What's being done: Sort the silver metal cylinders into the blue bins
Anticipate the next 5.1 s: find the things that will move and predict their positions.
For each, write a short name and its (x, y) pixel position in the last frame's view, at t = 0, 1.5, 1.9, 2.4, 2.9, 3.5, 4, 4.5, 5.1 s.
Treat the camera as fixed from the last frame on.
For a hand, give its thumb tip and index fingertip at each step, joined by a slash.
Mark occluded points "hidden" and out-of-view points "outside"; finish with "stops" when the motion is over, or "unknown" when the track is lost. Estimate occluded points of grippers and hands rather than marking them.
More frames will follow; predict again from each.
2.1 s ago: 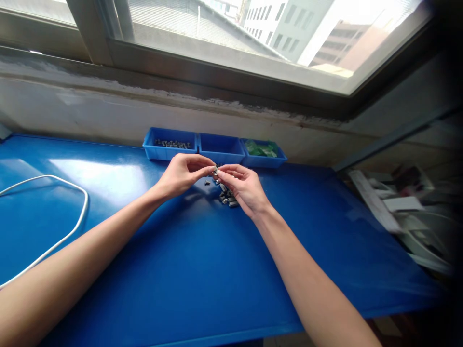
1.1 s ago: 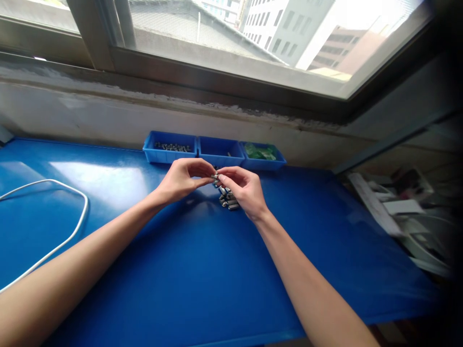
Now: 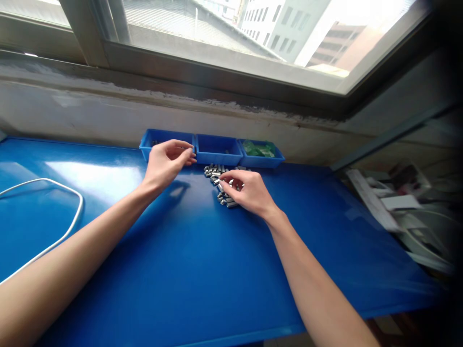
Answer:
small silver metal cylinder: hidden (208, 180) (209, 173) (184, 147) hidden hidden hidden hidden hidden
small silver metal cylinder: hidden hidden hidden hidden (216, 179) (207, 178) (183, 147) hidden hidden
left hand: (198, 151)/(195, 149) (205, 177)/(209, 172) (214, 181)/(209, 174) (185, 141)/(177, 139) (207, 170)/(205, 166) (211, 179)/(206, 180) (186, 145)/(178, 145) (181, 140)/(176, 134) (199, 159)/(199, 158)
right hand: (223, 183)/(219, 183) (212, 183)/(215, 185) (213, 169)/(212, 172) (220, 195)/(215, 197) (216, 184)/(218, 179) (211, 178)/(216, 186) (212, 185)/(207, 182) (209, 188)/(201, 183) (211, 186)/(203, 187)

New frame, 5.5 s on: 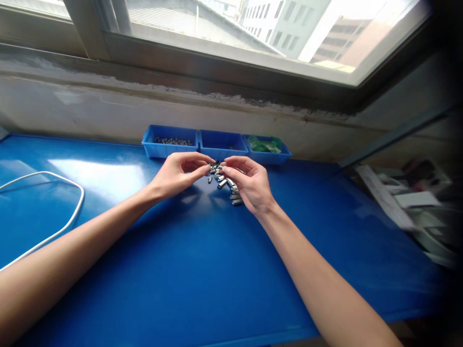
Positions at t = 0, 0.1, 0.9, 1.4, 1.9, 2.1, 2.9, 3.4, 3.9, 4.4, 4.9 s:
small silver metal cylinder: (216, 168) (217, 168) (187, 141) hidden hidden hidden hidden hidden hidden hidden hidden
small silver metal cylinder: hidden hidden hidden hidden (215, 176) (218, 170) (211, 170) (187, 140) hidden hidden hidden
left hand: (216, 169)/(216, 164) (219, 173)/(217, 165) (192, 142)/(188, 144) (194, 148)/(191, 146) (207, 171)/(208, 167) (209, 175)/(210, 170) (210, 174)/(208, 171) (191, 141)/(188, 136) (218, 172)/(227, 165) (217, 181)/(217, 172) (213, 179)/(212, 171)
right hand: (223, 169)/(226, 162) (223, 170)/(226, 162) (213, 182)/(207, 173) (214, 184)/(206, 183) (217, 180)/(212, 175) (219, 172)/(221, 168) (220, 169)/(221, 168) (225, 175)/(219, 169) (233, 172)/(223, 167) (223, 177)/(215, 175) (217, 181)/(214, 178)

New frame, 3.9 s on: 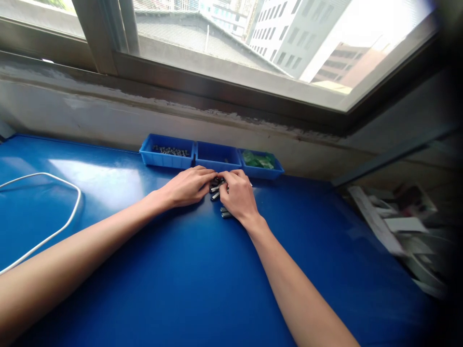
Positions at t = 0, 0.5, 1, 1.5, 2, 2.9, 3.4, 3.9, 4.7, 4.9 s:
silver metal cylinder: hidden hidden hidden hidden (215, 174) (215, 155) stops
small silver metal cylinder: hidden hidden hidden hidden hidden hidden (199, 177) (193, 164) hidden hidden
left hand: (210, 183)/(219, 176) (208, 192)/(209, 183) (204, 189)/(204, 182) (195, 176)/(200, 174) (204, 184)/(212, 178) (202, 184)/(207, 181) (200, 179)/(199, 175) (196, 162)/(191, 165) (193, 184)/(204, 184) (186, 183)/(202, 186)
right hand: (224, 184)/(215, 178) (214, 188)/(207, 185) (208, 192)/(205, 188) (205, 191)/(201, 187) (216, 179)/(219, 175) (215, 181)/(209, 178) (209, 186)/(203, 183) (204, 188)/(201, 186) (205, 187)/(201, 185) (208, 184)/(203, 184)

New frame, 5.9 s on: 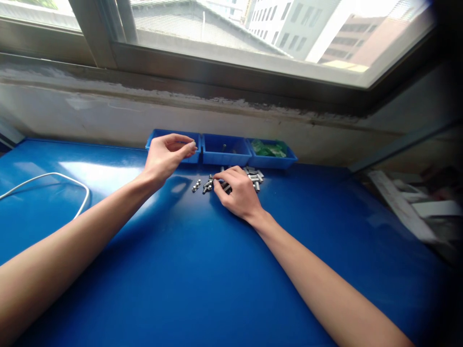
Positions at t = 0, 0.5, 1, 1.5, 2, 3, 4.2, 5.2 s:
small silver metal cylinder: hidden hidden (201, 177) (204, 158) (195, 145) hidden hidden hidden
left hand: (201, 145)/(196, 144) (198, 176)/(206, 172) (203, 177)/(203, 178) (211, 161)/(204, 165) (201, 145)/(197, 141) (202, 182)/(204, 182) (206, 171)/(208, 168) (208, 156)/(204, 162)
right hand: (216, 181)/(212, 181) (218, 180)/(213, 180) (218, 180)/(213, 181) (218, 179)/(214, 181) (218, 180)/(213, 180) (217, 180)/(213, 181) (218, 180)/(213, 180) (221, 176)/(221, 172)

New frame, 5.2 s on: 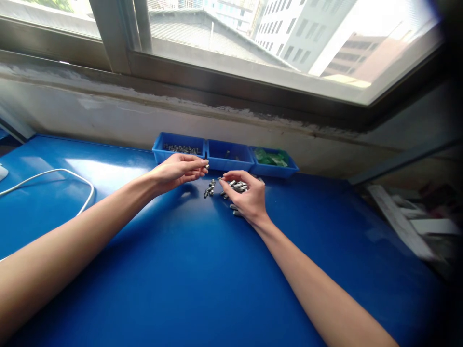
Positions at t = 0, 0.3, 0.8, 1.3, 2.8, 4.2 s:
small silver metal cylinder: (207, 167) (208, 167) (214, 172) (218, 181) (217, 174) (205, 160)
left hand: (212, 163)/(208, 168) (210, 161)/(207, 164) (218, 170)/(215, 169) (219, 181)/(218, 179) (222, 173)/(218, 175) (209, 159)/(205, 158)
right hand: (223, 182)/(224, 178) (225, 180)/(226, 180) (223, 183)/(225, 188) (220, 185)/(222, 192) (223, 179)/(222, 178) (213, 194)/(205, 191)

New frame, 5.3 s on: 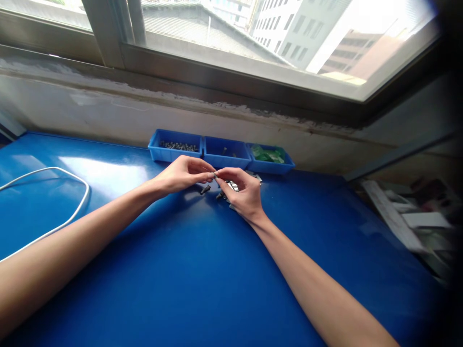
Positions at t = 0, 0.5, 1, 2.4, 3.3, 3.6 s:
small silver metal cylinder: (216, 174) (216, 176) (186, 139) hidden hidden hidden
left hand: (217, 176)/(218, 174) (218, 178)/(216, 177) (189, 139)/(184, 140) (214, 170)/(208, 169) (207, 171)/(208, 171) (206, 174)/(208, 174)
right hand: (217, 181)/(218, 173) (215, 183)/(221, 171) (224, 185)/(218, 179) (220, 183)/(222, 185) (216, 196)/(208, 195) (219, 192)/(213, 185)

